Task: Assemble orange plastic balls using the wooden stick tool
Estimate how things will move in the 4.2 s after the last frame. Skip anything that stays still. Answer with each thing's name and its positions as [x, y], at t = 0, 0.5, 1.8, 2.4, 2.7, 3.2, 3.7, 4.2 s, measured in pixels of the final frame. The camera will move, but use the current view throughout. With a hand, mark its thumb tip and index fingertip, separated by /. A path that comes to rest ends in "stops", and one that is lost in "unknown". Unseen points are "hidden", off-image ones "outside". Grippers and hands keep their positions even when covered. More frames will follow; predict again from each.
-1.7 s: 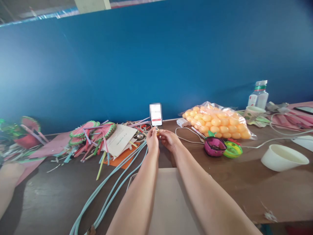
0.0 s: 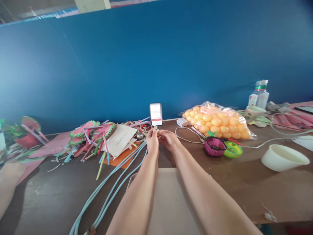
orange plastic ball: [157, 132] [157, 130] [153, 135] stops
wooden-handled hammer: hidden hidden [173, 147] [181, 142] stops
left hand: [155, 130]/[156, 128] [154, 128]/[155, 126] [149, 132]/[151, 132] [149, 131]/[150, 131] [149, 130]/[150, 131] [148, 131]/[149, 131] [149, 133]/[149, 133] [150, 133]/[149, 133]
right hand: [158, 132]/[160, 132] [158, 130]/[161, 132] [167, 143]/[168, 140] [167, 132]/[165, 128] [166, 131]/[164, 128] [166, 133]/[163, 130] stops

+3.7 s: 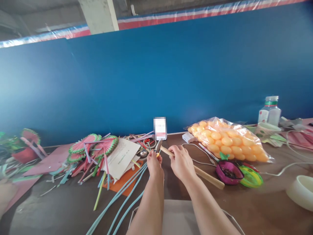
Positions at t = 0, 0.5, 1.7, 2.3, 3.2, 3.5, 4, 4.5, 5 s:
wooden-handled hammer: [190, 166] [189, 166] [190, 167] [189, 164] [188, 162] [190, 163] [190, 163] [189, 164] [197, 170]
right hand: [173, 156]/[169, 152] [174, 155]/[170, 151] [174, 154]/[170, 150] [173, 153]/[170, 149] [174, 153]/[169, 149] [174, 153]/[170, 149] [174, 155]/[169, 151] [173, 154]/[168, 150] [180, 156]/[177, 152]

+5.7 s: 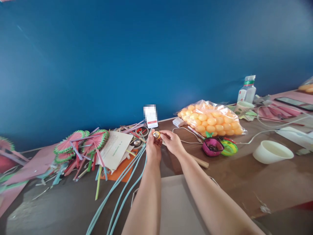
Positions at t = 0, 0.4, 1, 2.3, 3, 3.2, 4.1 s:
left hand: [152, 134]/[153, 129] [155, 133]/[155, 129] [158, 133]/[157, 130] [157, 135]/[157, 134] stops
right hand: [161, 134]/[159, 132] [160, 132]/[160, 132] [160, 132]/[162, 134] [163, 134]/[163, 135] [214, 146]/[213, 150] [215, 146]/[212, 149] [206, 132]/[209, 134]

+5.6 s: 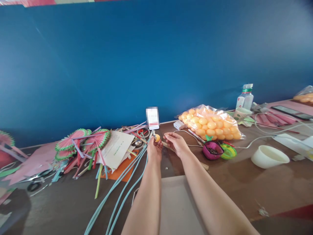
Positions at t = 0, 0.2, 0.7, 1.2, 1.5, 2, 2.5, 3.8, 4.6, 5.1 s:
orange plastic ball: [157, 138] [157, 138] [148, 133] [156, 138] [157, 136] [160, 136] stops
left hand: [153, 136]/[156, 137] [153, 136]/[155, 135] [144, 131]/[145, 132] [152, 135]/[155, 136] [154, 135]/[156, 133] [158, 134]/[158, 132] stops

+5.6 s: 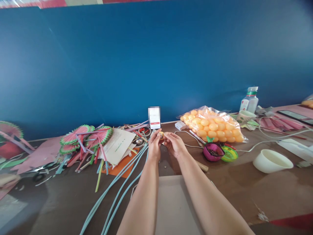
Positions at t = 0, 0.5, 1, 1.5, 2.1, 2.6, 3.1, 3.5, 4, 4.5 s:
orange plastic ball: [161, 135] [161, 135] [161, 135] [162, 135] [149, 139] stops
wooden-handled hammer: [186, 157] [186, 157] [186, 157] [186, 157] [184, 156] [181, 150] [179, 145] stops
left hand: [161, 133]/[161, 129] [161, 133]/[160, 130] [161, 134]/[161, 129] [160, 133]/[159, 130] [144, 137]/[146, 137] [147, 137]/[148, 138] stops
right hand: [164, 133]/[166, 135] [165, 134]/[165, 135] [163, 134]/[166, 135] [165, 132]/[166, 135] [167, 141]/[170, 139] [169, 142]/[167, 138] [167, 140]/[163, 135] stops

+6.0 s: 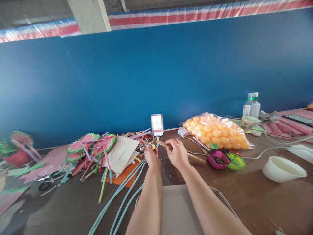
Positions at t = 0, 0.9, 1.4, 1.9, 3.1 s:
wooden-handled hammer: [181, 152] [181, 151] [181, 151] [192, 161] [191, 164]
right hand: [169, 147]/[165, 144] [170, 145]/[167, 141] [169, 147]/[166, 142] [177, 151]/[175, 149] [163, 156]/[162, 156]

